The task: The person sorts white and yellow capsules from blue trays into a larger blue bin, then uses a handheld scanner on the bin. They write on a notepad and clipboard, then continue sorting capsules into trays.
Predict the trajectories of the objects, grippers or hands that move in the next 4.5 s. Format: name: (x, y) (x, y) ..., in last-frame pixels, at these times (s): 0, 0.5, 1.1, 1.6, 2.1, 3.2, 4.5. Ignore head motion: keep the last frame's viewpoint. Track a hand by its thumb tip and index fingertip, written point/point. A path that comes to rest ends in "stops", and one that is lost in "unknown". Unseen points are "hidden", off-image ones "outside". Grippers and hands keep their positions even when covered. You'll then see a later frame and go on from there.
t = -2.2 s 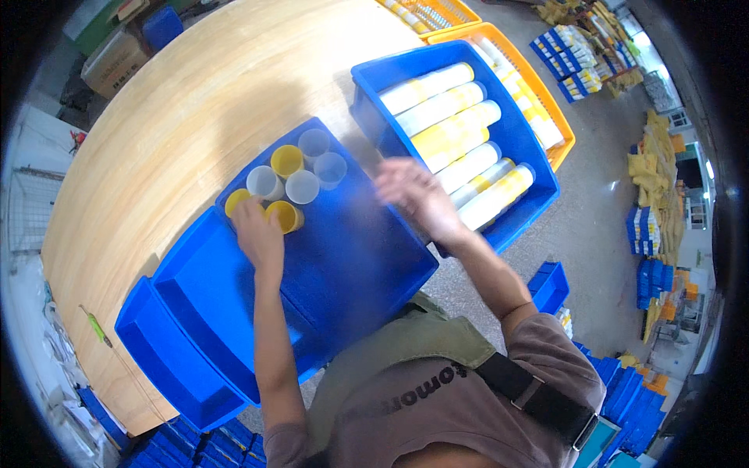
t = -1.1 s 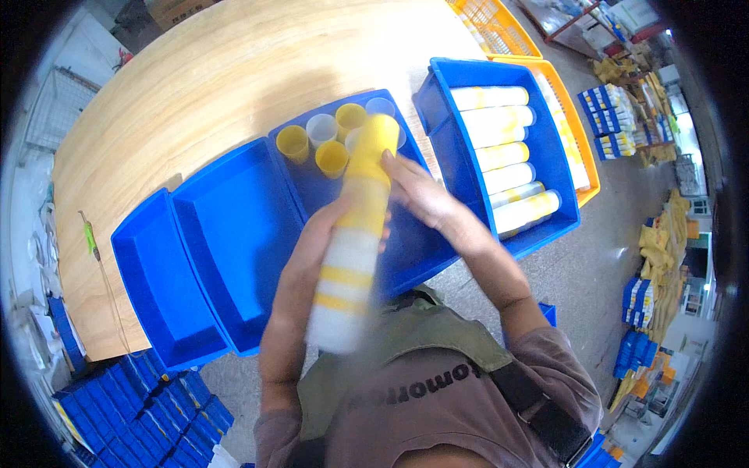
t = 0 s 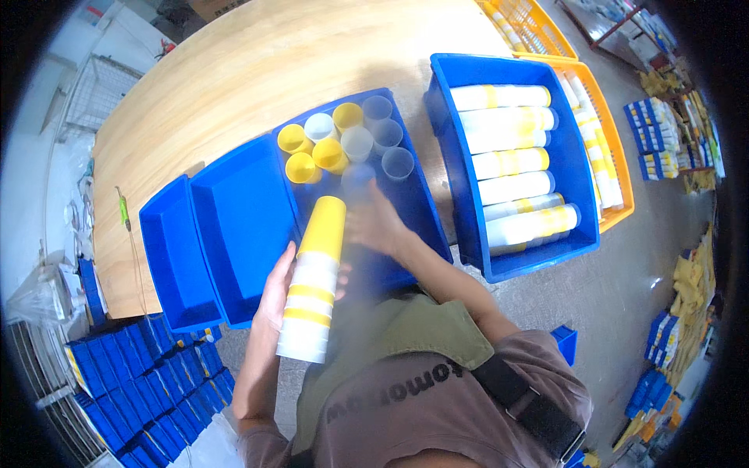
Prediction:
stack of white and yellow cups: (314, 278) (311, 298) (348, 281) (329, 281) (331, 289) (349, 278) (367, 265)
white plastic cup: hidden hidden (373, 214) (400, 191) stops
yellow plastic cup: hidden hidden hidden (366, 221) (367, 204) stops
left hand: (297, 246)/(330, 250) (296, 279)/(330, 283) (351, 290)/(350, 280) (319, 276)/(336, 278) (325, 298)/(341, 299) (330, 275)/(329, 268) (349, 268)/(354, 252)
right hand: (353, 191)/(333, 199) (318, 225)/(308, 238) (364, 217)/(362, 211) (370, 204)/(350, 215) (337, 256)/(324, 269) (359, 231)/(360, 227) (420, 233)/(415, 205)

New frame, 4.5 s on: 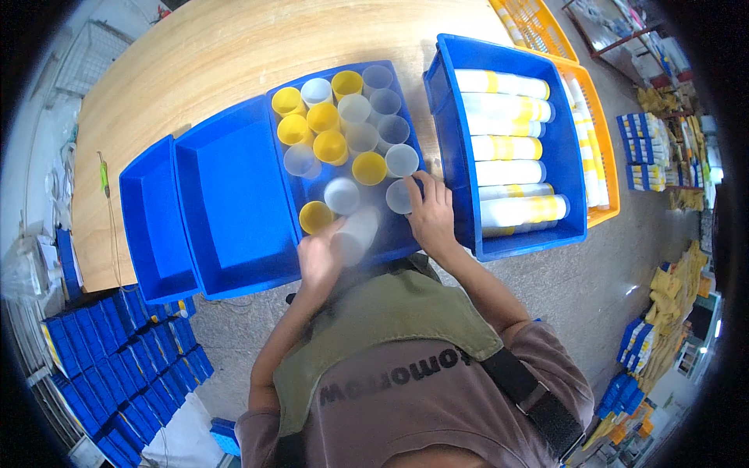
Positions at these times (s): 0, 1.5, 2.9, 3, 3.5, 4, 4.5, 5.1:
stack of white and yellow cups: (523, 211) (515, 212) (429, 184) (354, 223) (274, 355) (251, 337) (274, 331) (292, 324)
yellow plastic cup: (316, 218) (303, 197) (314, 193) stops
left hand: (335, 238)/(341, 222) (341, 200)/(325, 181) (392, 160)/(399, 151) (318, 175)/(343, 163) (269, 314)/(298, 302) (241, 303)/(275, 295) (287, 296)/(311, 290) (297, 292)/(325, 295)
right hand: (410, 207)/(409, 178) (525, 210)/(518, 189) (399, 162)/(407, 127) (345, 184)/(352, 167) (338, 173)/(328, 186) (331, 247)/(338, 223) (336, 275)/(343, 239) (418, 232)/(424, 215)

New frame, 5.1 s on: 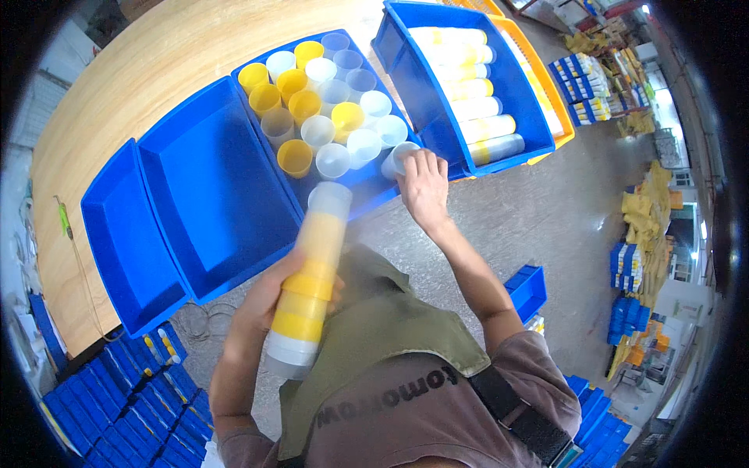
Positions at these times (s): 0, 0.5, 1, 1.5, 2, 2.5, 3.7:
stack of white and yellow cups: (310, 281) (364, 245) (287, 252) (272, 267) (281, 294) (240, 235) (169, 191)
white plastic cup: (401, 160) (417, 151) (407, 157) stops
left hand: (304, 249)/(331, 253) (369, 203)/(389, 217) (268, 226)/(302, 225) (254, 251)/(288, 243) (261, 285)/(289, 260) (219, 254)/(247, 227) (157, 212)/(150, 202)
right hand: (403, 177)/(406, 155) (406, 170)/(415, 173) (375, 183)/(381, 177) (378, 186)/(380, 170) (332, 179)/(319, 140) (293, 181)/(296, 142) (177, 152)/(174, 166)

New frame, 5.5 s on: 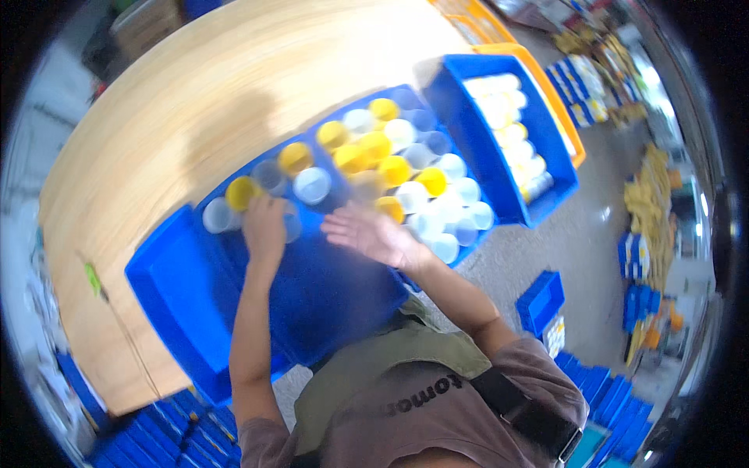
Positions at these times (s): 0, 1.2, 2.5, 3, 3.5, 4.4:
stack of white and yellow cups: hidden (469, 154) (312, 331) (301, 326) (294, 329) (311, 301)
white plastic cup: hidden hidden (314, 244) (330, 210) stops
left hand: (282, 210)/(283, 206) (426, 225)/(401, 203) (278, 312)/(315, 303) (274, 321)/(308, 311) (279, 343)/(309, 332) (288, 320)/(283, 307)
right hand: (354, 199)/(335, 210) (447, 152)/(436, 99) (313, 239)/(301, 261) (293, 266)/(284, 286) (273, 291)/(271, 290) (344, 258)/(340, 274)

